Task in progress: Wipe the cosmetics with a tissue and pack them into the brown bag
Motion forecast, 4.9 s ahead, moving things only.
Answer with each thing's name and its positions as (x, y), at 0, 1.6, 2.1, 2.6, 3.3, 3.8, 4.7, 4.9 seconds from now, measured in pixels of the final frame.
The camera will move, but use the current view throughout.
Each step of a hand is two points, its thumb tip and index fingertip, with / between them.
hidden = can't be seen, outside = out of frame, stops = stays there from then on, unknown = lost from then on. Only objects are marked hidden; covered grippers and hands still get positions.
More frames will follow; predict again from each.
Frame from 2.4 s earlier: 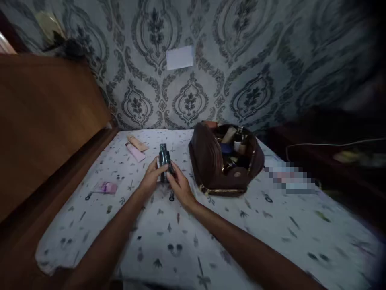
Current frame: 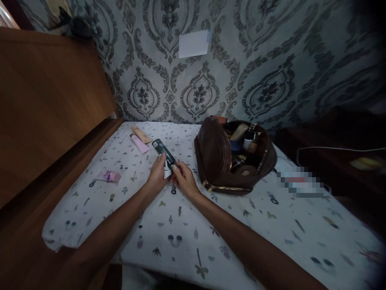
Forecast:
dark green bottle: (164, 153) (166, 159) (238, 132) (243, 126) (236, 129) (236, 130) (233, 136) (233, 136)
white tissue: (165, 168) (151, 163) (167, 170) (171, 172) (172, 173) (174, 174) (166, 166) (158, 166)
left hand: (166, 150)/(170, 157) (154, 146)/(156, 149) (169, 151)/(171, 158) (177, 154)/(174, 163) unknown
right hand: (171, 165)/(173, 171) (172, 168)/(171, 159) (262, 145)/(260, 135) (250, 137)/(245, 131) (253, 145)/(239, 138) (244, 145)/(239, 139) (163, 177)/(159, 165) (163, 160)/(161, 157)

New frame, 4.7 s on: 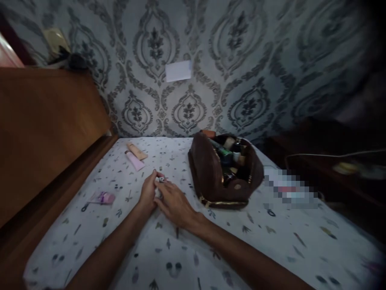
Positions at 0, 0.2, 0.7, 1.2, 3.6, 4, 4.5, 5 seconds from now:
white tissue: (159, 184) (151, 185) hidden hidden (138, 182) (143, 181) (125, 182) (132, 176)
pink and white floral tube: (103, 198) (103, 198) (103, 198) (103, 198) (144, 167) (146, 177) (139, 178) (147, 183)
beige tube: (137, 151) (137, 151) (137, 151) (132, 151) (144, 156) stops
left hand: (158, 168)/(162, 177) (148, 165)/(153, 174) (157, 191)/(159, 180) (154, 188)/(157, 184) (139, 173)/(138, 171) (148, 173)/(144, 171) (127, 167)/(124, 169) (133, 171)/(136, 166)
right hand: (156, 196)/(152, 183) (156, 179)/(153, 175) (132, 164)/(132, 160) (135, 166)/(133, 157) (150, 173)/(152, 169) (148, 183)/(149, 177) (142, 191)/(140, 185) (145, 187)/(149, 180)

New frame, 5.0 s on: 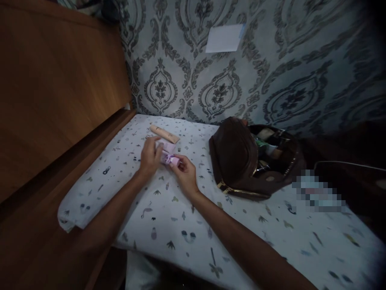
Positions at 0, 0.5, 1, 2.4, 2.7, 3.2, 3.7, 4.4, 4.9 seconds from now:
white tissue: (159, 150) (152, 151) (153, 152) (159, 154) (162, 157) (158, 154) (168, 153) (170, 156) (165, 152)
pink and white floral tube: (169, 160) (166, 159) (165, 160) (174, 160) (176, 157) (174, 160) (176, 154) (174, 153) (173, 157)
left hand: (162, 144)/(164, 141) (155, 139)/(155, 151) (143, 138)/(153, 144) (162, 140)/(161, 148) (163, 142)/(164, 146) (164, 140)/(160, 151) (170, 145)/(173, 150) (173, 147)/(173, 148) (171, 147)/(168, 151)
right hand: (170, 163)/(173, 157) (168, 165)/(172, 158) (162, 170)/(164, 168) (179, 156)/(179, 159) (181, 155)/(178, 153) (178, 156)/(177, 159) (181, 154)/(178, 150) (178, 156)/(175, 155) (181, 154)/(170, 161)

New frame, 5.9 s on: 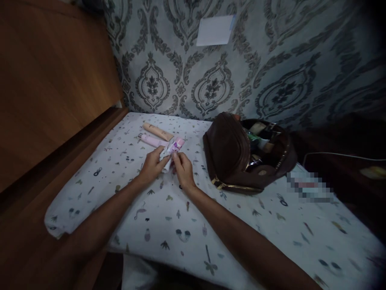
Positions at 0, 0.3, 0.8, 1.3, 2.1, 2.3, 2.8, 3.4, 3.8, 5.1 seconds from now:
white tissue: (165, 156) (172, 166) (159, 157) (172, 164) (169, 162) (170, 165) (172, 170) (169, 172) (169, 171) hidden
pink and white floral tube: (174, 149) (178, 153) (168, 167) (177, 153) (179, 147) (177, 145) (179, 151) (248, 178) (323, 153) (266, 139)
left hand: (172, 156)/(170, 156) (175, 162)/(176, 156) (165, 146)/(164, 152) (181, 165)/(178, 158) (180, 159)/(175, 161) (181, 158)/(173, 163) (185, 165)/(178, 163) (178, 159)/(171, 163) (177, 161)/(171, 162) unknown
right hand: (173, 152)/(172, 161) (176, 151)/(171, 153) (168, 155)/(164, 161) (184, 147)/(176, 153) (177, 148)/(173, 151) (177, 148)/(170, 151) (184, 156)/(184, 163) (263, 185)/(245, 183) (339, 160)/(320, 164) (278, 147)/(267, 134)

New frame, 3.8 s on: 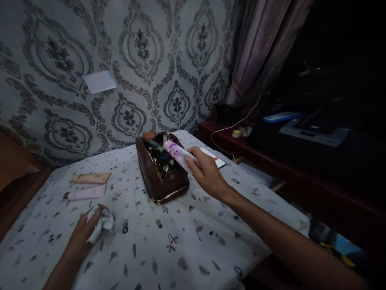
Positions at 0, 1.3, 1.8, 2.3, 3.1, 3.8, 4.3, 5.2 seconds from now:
white tissue: (101, 223) hidden (101, 223) (102, 224) (103, 226) (103, 222) (89, 216) (62, 217)
pink and white floral tube: (178, 154) (155, 156) (153, 160) (157, 163) (155, 163) (156, 171) (156, 171) hidden
right hand: (184, 156)/(183, 160) (161, 158)/(155, 151) (158, 173)/(154, 163) (164, 177)/(160, 176) (163, 175)/(159, 173) (135, 207)/(133, 207) (88, 216)/(85, 203) (84, 197)/(82, 188)

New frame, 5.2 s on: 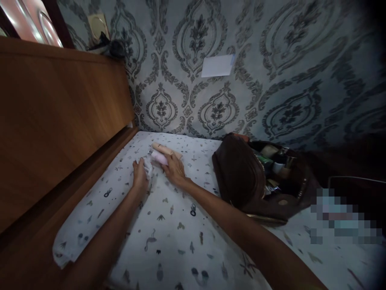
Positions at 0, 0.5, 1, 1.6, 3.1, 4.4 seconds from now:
white tissue: (148, 169) (151, 169) (154, 179) (157, 186) (156, 182) (168, 186)
pale pink tube with silver cap: (159, 158) (161, 169) (160, 177) (162, 179) (161, 172) (171, 172)
left hand: (143, 157)/(141, 158) (143, 157)/(149, 158) (153, 164)/(156, 161) (159, 164)/(159, 165) (152, 156)/(158, 161) (176, 179)/(174, 172)
right hand: (163, 164)/(163, 156) (158, 178)/(160, 169) (156, 189)/(160, 174) (155, 190)/(160, 174) (162, 184)/(163, 186) (174, 170)/(172, 160)

